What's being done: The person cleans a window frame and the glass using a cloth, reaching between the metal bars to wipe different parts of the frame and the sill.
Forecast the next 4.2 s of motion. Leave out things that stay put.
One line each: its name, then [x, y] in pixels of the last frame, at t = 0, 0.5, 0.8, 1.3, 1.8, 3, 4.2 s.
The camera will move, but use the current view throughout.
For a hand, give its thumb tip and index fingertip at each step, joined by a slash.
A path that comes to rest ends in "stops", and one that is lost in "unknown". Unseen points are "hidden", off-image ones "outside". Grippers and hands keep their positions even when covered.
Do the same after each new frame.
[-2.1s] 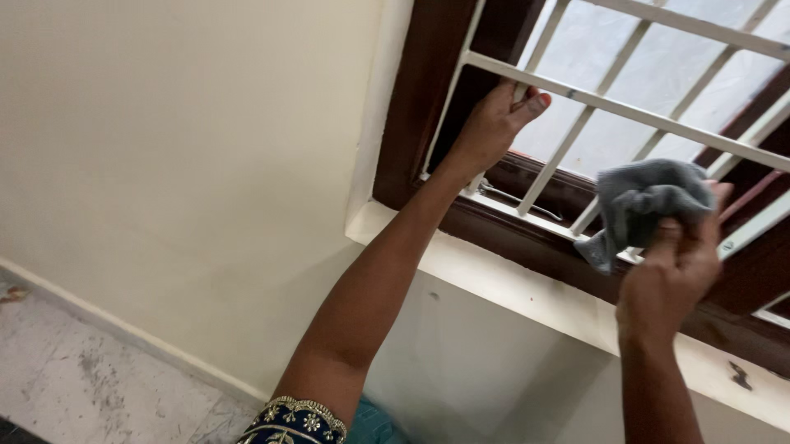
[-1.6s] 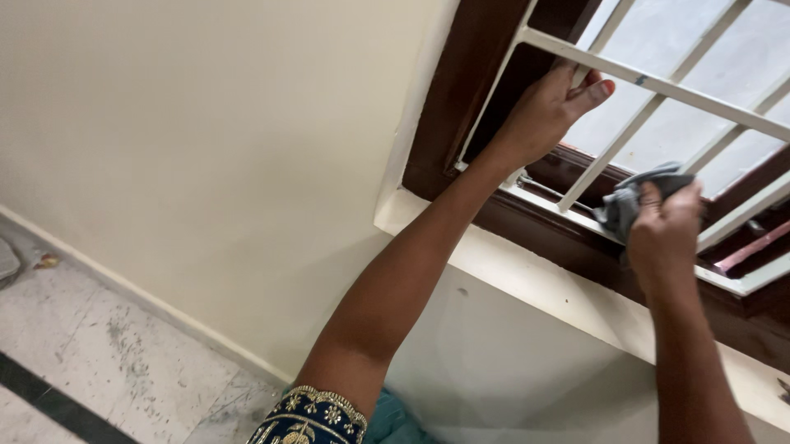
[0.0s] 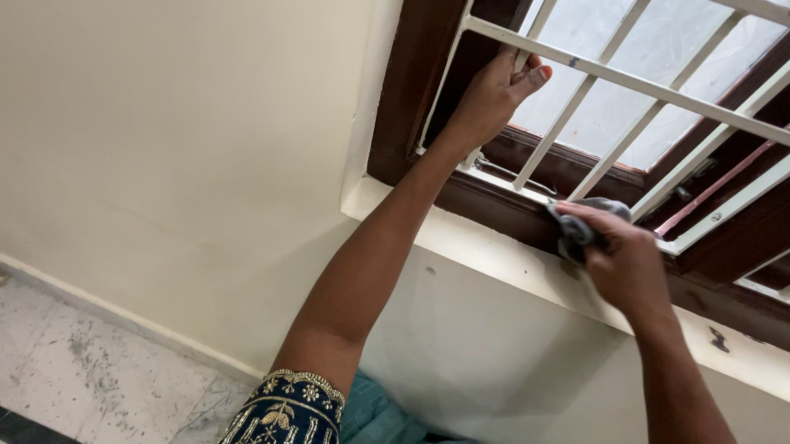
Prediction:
grey cleaning cloth: [588, 227] [584, 174] [570, 206] [714, 204] [639, 203] [620, 243] [763, 228]
right hand: [588, 232]/[571, 201] [595, 151]/[611, 131] [574, 221]/[618, 193] [711, 212]/[720, 178] [632, 207]/[656, 197] [624, 256]/[624, 237] [724, 228]/[714, 211]

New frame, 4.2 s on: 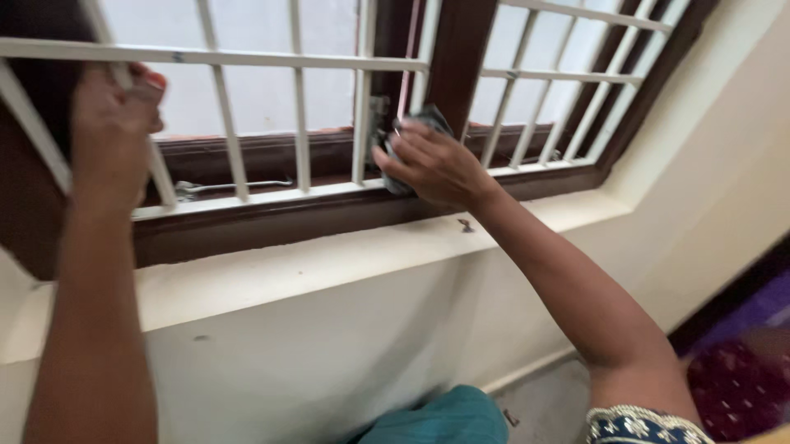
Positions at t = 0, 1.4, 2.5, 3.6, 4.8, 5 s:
grey cleaning cloth: [411, 146] [335, 139] [268, 102] [273, 104] [273, 106] [270, 134]
left hand: [149, 81]/[145, 82] [120, 44]/[121, 61] [128, 66]/[119, 70] [128, 52]/[115, 57] [131, 53]/[123, 61] [122, 47]/[120, 56]
right hand: [393, 157]/[378, 149] [331, 162]/[346, 131] [258, 90]/[241, 71] [275, 109]/[273, 80] [274, 104]/[263, 97] [272, 138]/[260, 123]

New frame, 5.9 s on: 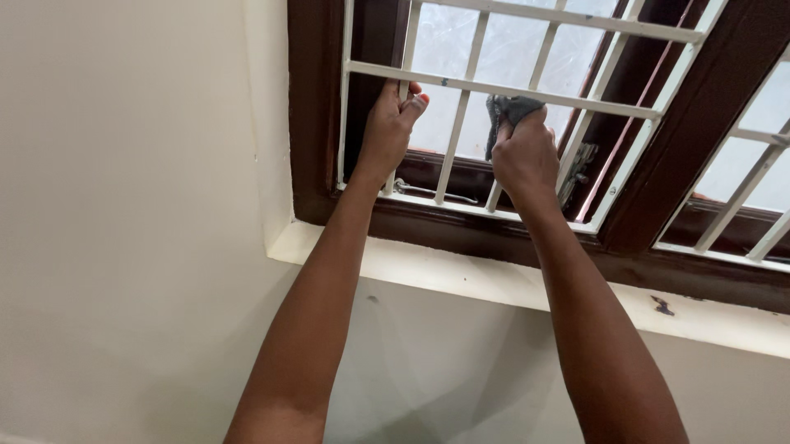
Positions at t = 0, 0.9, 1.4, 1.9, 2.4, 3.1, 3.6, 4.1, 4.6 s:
grey cleaning cloth: [509, 116] [487, 188] [455, 122] [435, 175] [440, 173] [443, 163] [435, 222] [454, 243] [559, 141]
right hand: [505, 117]/[531, 111] [485, 204]/[499, 199] [449, 129]/[452, 123] [442, 198]/[458, 179] [443, 197]/[469, 174] [453, 182]/[470, 165] [449, 227]/[454, 218] [475, 222]/[476, 218] [573, 155]/[578, 138]

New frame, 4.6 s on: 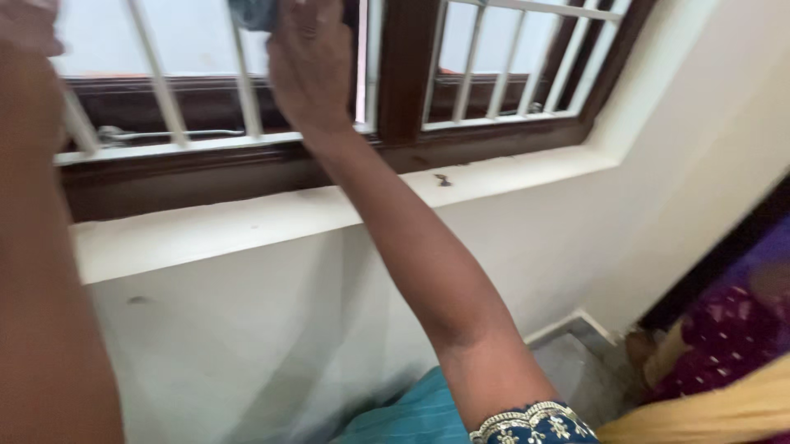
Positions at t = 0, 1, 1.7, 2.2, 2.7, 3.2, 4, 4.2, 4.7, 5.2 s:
grey cleaning cloth: [253, 12] [275, 58] [88, 140] [16, 212] [289, 133] [331, 31] [276, 144] [203, 92] [133, 108] [180, 126]
left hand: [19, 7]/outside outside outside outside outside outside outside outside [86, 33]/[46, 18] [97, 30]/[105, 20]
right hand: [279, 30]/[271, 3] [256, 61]/[279, 48] [136, 154]/[111, 129] [9, 180]/outside [307, 137]/[295, 128] [320, 57]/[336, 57] [272, 127]/[237, 101] [194, 64]/[170, 34] [168, 62]/[178, 39] [185, 67]/[202, 48]

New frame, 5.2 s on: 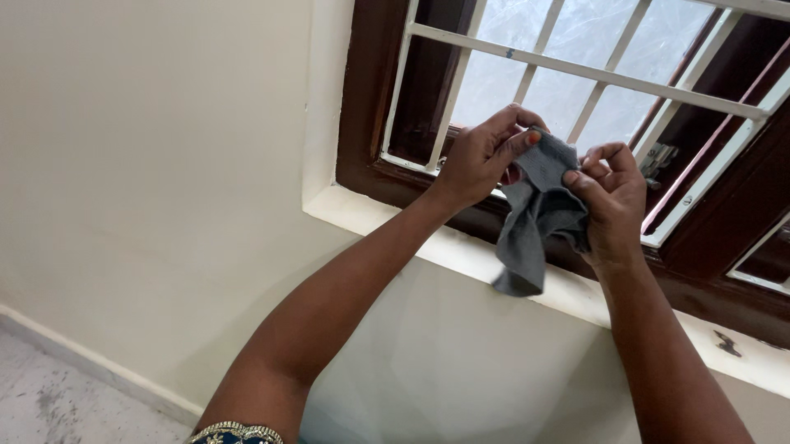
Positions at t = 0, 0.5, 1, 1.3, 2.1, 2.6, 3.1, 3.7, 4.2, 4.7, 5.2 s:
grey cleaning cloth: [538, 210] [522, 209] [551, 199] [558, 215] [379, 153] [417, 267] [347, 263] [441, 174] [464, 124] [434, 186] [397, 78]
left hand: [538, 139]/[542, 132] [524, 121]/[526, 140] [530, 158]/[535, 108] [542, 165]/[543, 176] [360, 133]/[375, 144] [418, 188]/[412, 164] [344, 185]/[357, 168] [442, 140]/[420, 107] [457, 71]/[449, 71] [433, 158]/[428, 148] [376, 121]/[408, 92]
right hand: [569, 173]/[592, 164] [564, 175]/[564, 169] [618, 160]/[629, 159] [648, 147]/[650, 155] [619, 169]/[633, 168] unknown

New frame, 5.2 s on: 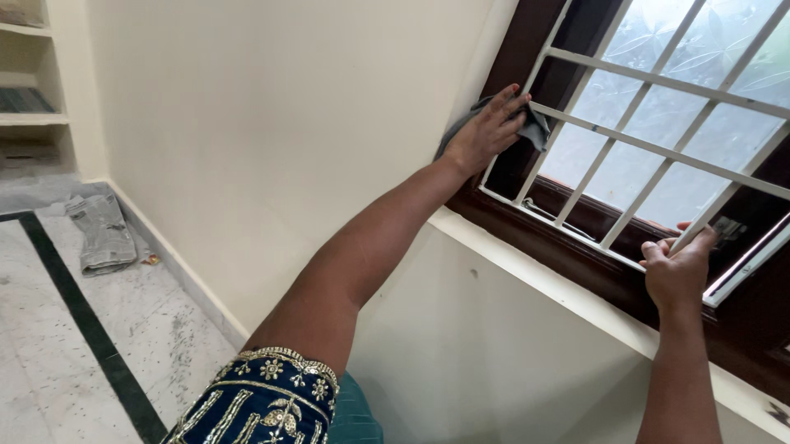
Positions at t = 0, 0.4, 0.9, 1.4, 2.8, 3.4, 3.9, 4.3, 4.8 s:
grey cleaning cloth: [509, 126] [502, 167] [515, 123] [492, 201] [517, 192] [480, 195] [497, 184] [501, 210] [570, 183]
left hand: [485, 153]/[515, 137] [486, 188]/[488, 182] [490, 148]/[492, 140] [506, 186]/[503, 191] [517, 152]/[519, 147] [485, 147]/[506, 113] [494, 135]/[521, 108] [513, 168]/[506, 174] [561, 144]/[549, 114]

